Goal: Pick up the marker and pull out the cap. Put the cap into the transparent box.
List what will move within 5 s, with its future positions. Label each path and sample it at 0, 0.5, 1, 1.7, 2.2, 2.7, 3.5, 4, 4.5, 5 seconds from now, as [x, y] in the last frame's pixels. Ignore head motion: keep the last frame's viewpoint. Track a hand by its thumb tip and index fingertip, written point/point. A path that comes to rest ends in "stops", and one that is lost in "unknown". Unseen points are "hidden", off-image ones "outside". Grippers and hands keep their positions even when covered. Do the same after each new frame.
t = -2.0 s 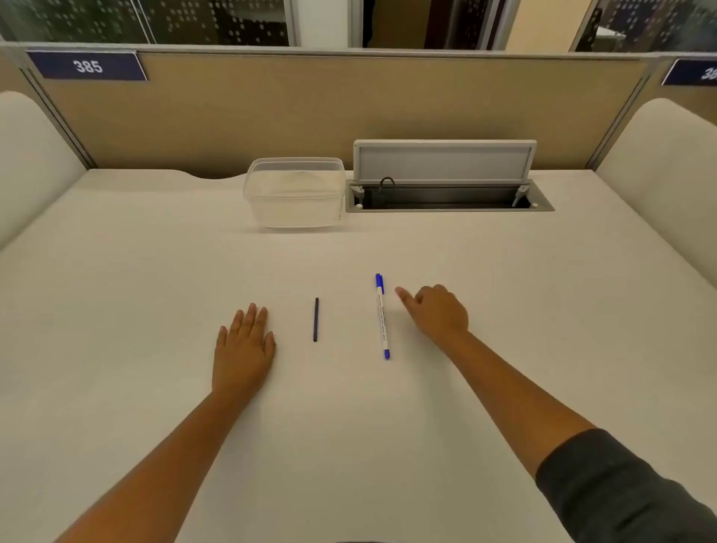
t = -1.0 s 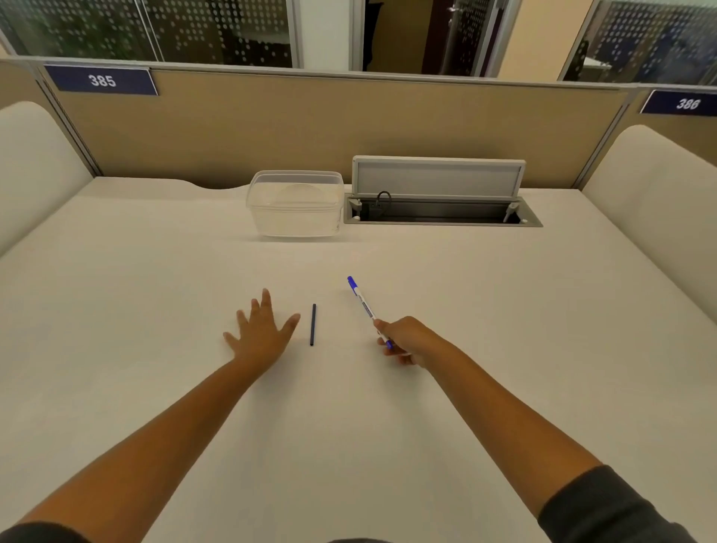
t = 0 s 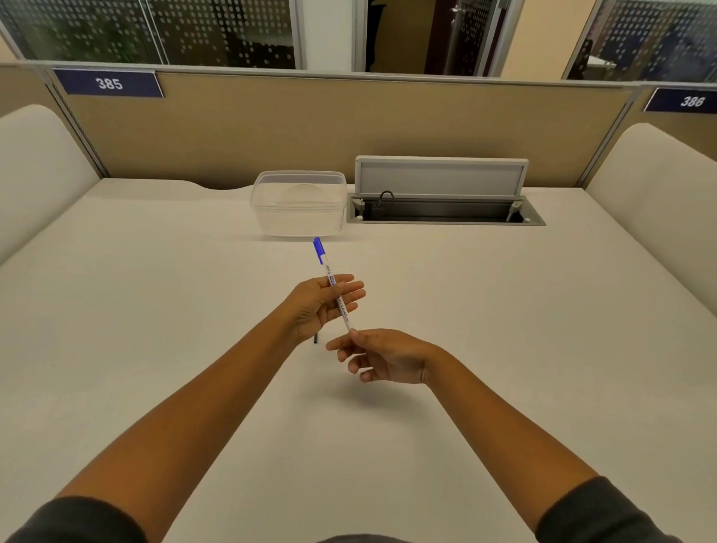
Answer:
white marker with blue cap: [334, 288] [334, 288] [333, 283] [335, 268] [331, 267] [332, 266] [315, 276] [309, 285] [336, 289] [386, 297]
small blue end cap: hidden hidden hidden hidden hidden hidden hidden hidden [415, 320] [431, 327]
left hand: [345, 285]/[354, 281] [342, 287]/[351, 289] [343, 283]/[345, 282] [352, 278]/[343, 283] [346, 279]/[345, 281] [346, 285]/[346, 289] [337, 286]/[340, 285] [329, 279]/[334, 286] [355, 302]/[360, 302] [393, 312]/[393, 307]
right hand: [349, 329]/[328, 345] [343, 329]/[346, 356] [342, 329]/[342, 354] [341, 310]/[341, 340] [343, 311]/[343, 339] [345, 310]/[346, 336] [346, 305]/[344, 332] [363, 293]/[365, 314] [426, 321]/[431, 336] [436, 328]/[445, 342]

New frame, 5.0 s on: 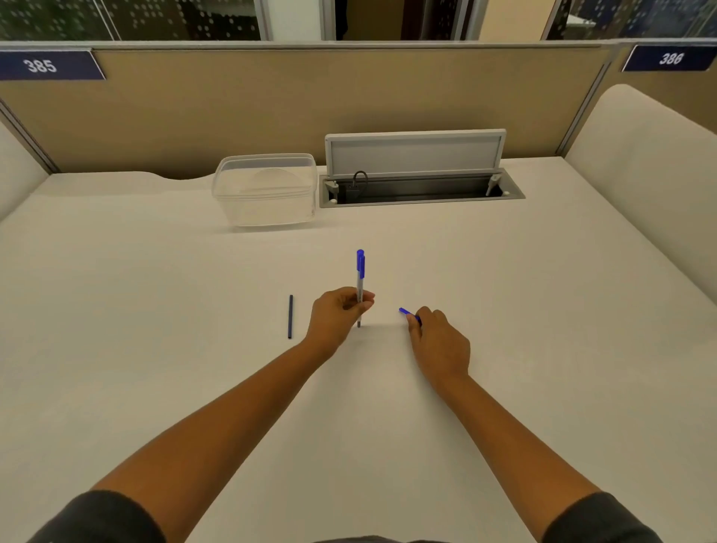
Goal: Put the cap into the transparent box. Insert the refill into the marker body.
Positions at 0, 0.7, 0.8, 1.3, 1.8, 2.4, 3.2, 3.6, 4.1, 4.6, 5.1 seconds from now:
white marker with blue cap: [360, 287] [319, 229] [308, 241] [244, 275] [253, 289] [253, 289] [266, 323] [262, 322] [259, 324] [244, 321] [243, 320]
thin dark blue refill: [360, 322] [379, 339] [375, 333] [363, 313] [292, 193] [276, 196] stops
thin dark blue refill: [290, 317] [290, 317] [290, 317] [290, 317] [290, 317] [290, 317] [315, 321] [292, 327] [294, 325] [308, 342] [305, 342]
left hand: [367, 301]/[368, 295] [339, 244]/[335, 238] [327, 253]/[322, 248] [263, 284]/[265, 286] [266, 295]/[271, 298] [266, 294]/[272, 299] [282, 327]/[288, 332] [281, 325]/[288, 330] [278, 325]/[284, 327] [262, 317]/[266, 318] [263, 318]/[267, 319]
right hand: [414, 315]/[424, 327] [397, 318]/[414, 330] [381, 331]/[401, 337] [370, 318]/[377, 323] [282, 185]/[292, 196] [286, 247]/[304, 246] [305, 356]/[302, 327] [332, 337]/[324, 333] [316, 327]/[320, 326] [330, 344]/[332, 350] [328, 344]/[330, 349]

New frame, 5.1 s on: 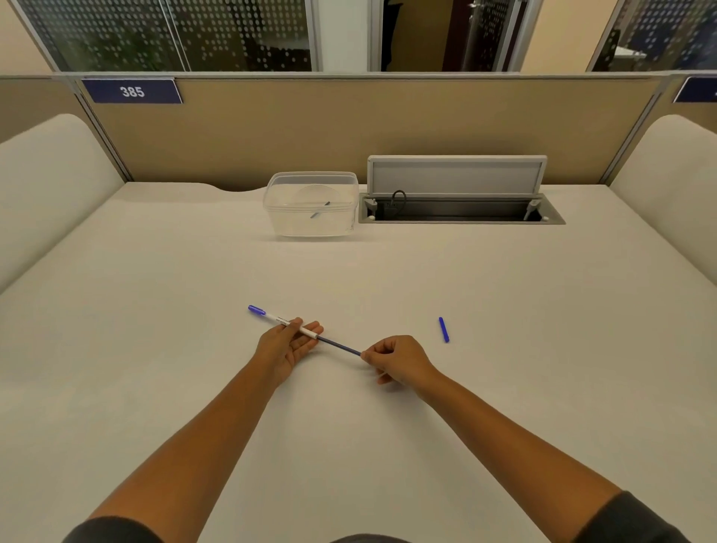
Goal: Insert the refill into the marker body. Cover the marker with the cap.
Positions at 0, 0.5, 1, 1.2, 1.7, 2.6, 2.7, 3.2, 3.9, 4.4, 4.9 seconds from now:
white marker with blue cap: [283, 321] [283, 322] [283, 322] [284, 323] [307, 317] [314, 286] [318, 284] [323, 291] [320, 292] [328, 291] [337, 284]
small blue end cap: [444, 329] [444, 329] [444, 329] [444, 329] [444, 329] [444, 328] [443, 328] [398, 303] [373, 308] [372, 306] [380, 304]
thin dark blue refill: [339, 346] [337, 345] [330, 345] [328, 343] [342, 331] hidden hidden hidden hidden hidden hidden
left hand: [301, 321]/[306, 322] [301, 320]/[306, 322] [301, 321]/[306, 324] [302, 322]/[307, 325] [322, 312]/[332, 319] [327, 271]/[337, 277] [330, 272]/[341, 278] [342, 283]/[350, 288] [343, 290]/[352, 294] [348, 292]/[354, 292] [356, 286]/[365, 287]
right hand: [361, 351]/[363, 356] [358, 351]/[360, 355] [353, 351]/[356, 353] [350, 350]/[353, 352] [358, 324]/[366, 335] [434, 336]/[453, 338] [441, 337]/[452, 341] [403, 313]/[408, 315] [381, 313]/[384, 308] [374, 308]/[377, 304] [383, 304]/[381, 322]

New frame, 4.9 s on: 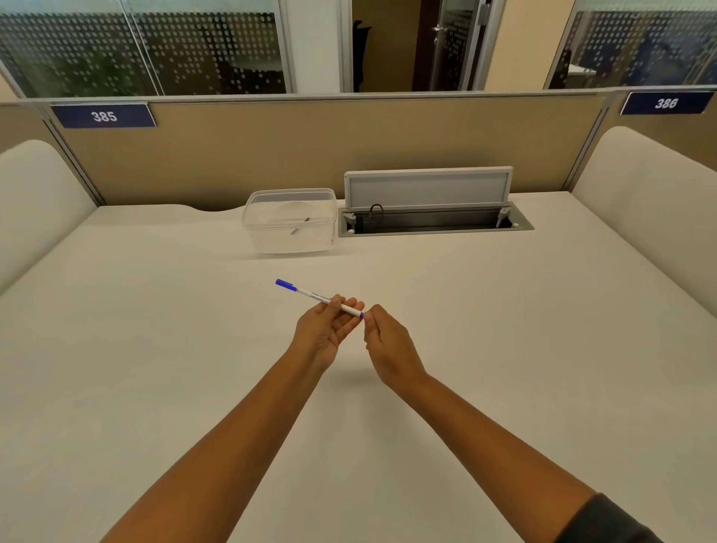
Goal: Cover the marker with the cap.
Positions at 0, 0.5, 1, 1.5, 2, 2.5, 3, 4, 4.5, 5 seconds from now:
small blue end cap: [362, 315] [365, 325] [372, 329] [367, 328] [363, 327] [366, 325] [360, 331] [364, 333] stops
left hand: [338, 299]/[347, 299] [343, 302]/[352, 301] [346, 307]/[358, 304] [340, 308]/[351, 304] [340, 306]/[352, 304] [339, 306]/[350, 303] [336, 308]/[348, 305] [335, 311]/[347, 307] [342, 310]/[354, 307] [343, 315]/[346, 315]
right hand: [366, 314]/[364, 332] [368, 320]/[369, 337] [378, 315]/[373, 348] [363, 326]/[370, 332] [368, 322]/[365, 344] [358, 325]/[367, 321] [360, 327]/[367, 339] [360, 328]/[360, 347] [372, 324]/[368, 352] [357, 332]/[353, 342]

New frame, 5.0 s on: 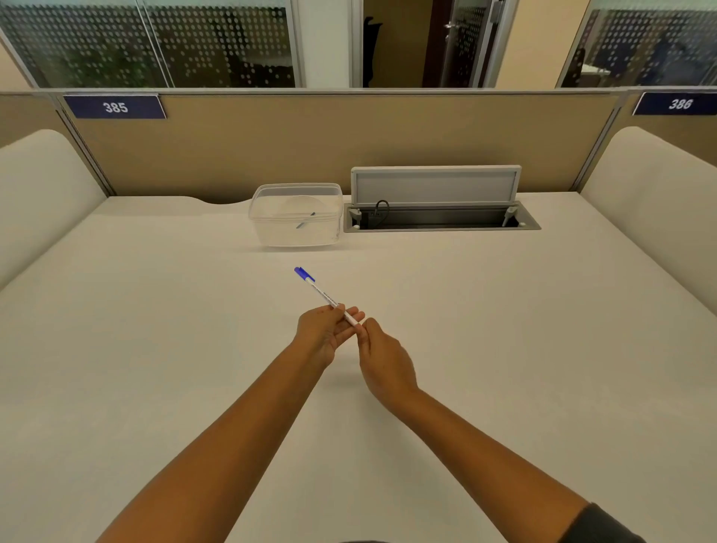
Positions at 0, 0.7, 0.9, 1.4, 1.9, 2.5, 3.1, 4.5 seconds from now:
white marker with blue cap: [328, 298] [333, 297] [329, 304] [329, 305] [324, 307] [337, 300] [342, 288] [329, 282]
left hand: [346, 308]/[349, 309] [348, 310]/[355, 310] [348, 315]/[354, 317] [346, 315]/[351, 314] [345, 315]/[346, 316] [355, 307]/[354, 314] [363, 298]/[368, 304] [362, 286]/[369, 285]
right hand: [360, 325]/[356, 335] [366, 324]/[365, 347] [360, 329]/[359, 352] [365, 330]/[360, 351] [354, 334]/[355, 350] [356, 333]/[363, 333] [371, 324]/[373, 338] [390, 294]/[376, 312]

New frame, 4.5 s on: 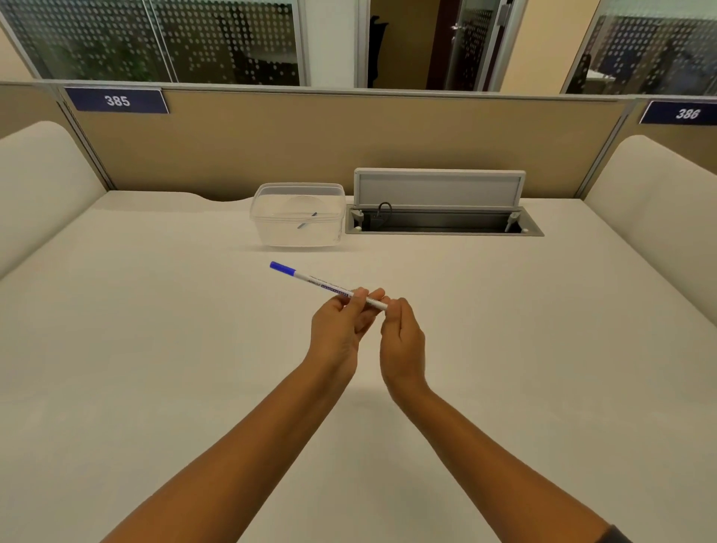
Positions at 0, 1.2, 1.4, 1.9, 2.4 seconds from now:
white marker with blue cap: [330, 287] [328, 302] [336, 287] [332, 298] [339, 316]
left hand: [363, 291]/[371, 290] [337, 295]/[342, 293] [345, 283]/[353, 284] [339, 295]/[348, 294] [349, 314]/[352, 316]
right hand: [392, 301]/[378, 319] [379, 314]/[377, 332] [392, 314]/[380, 338] [368, 326]/[373, 344] [366, 346]/[367, 364]

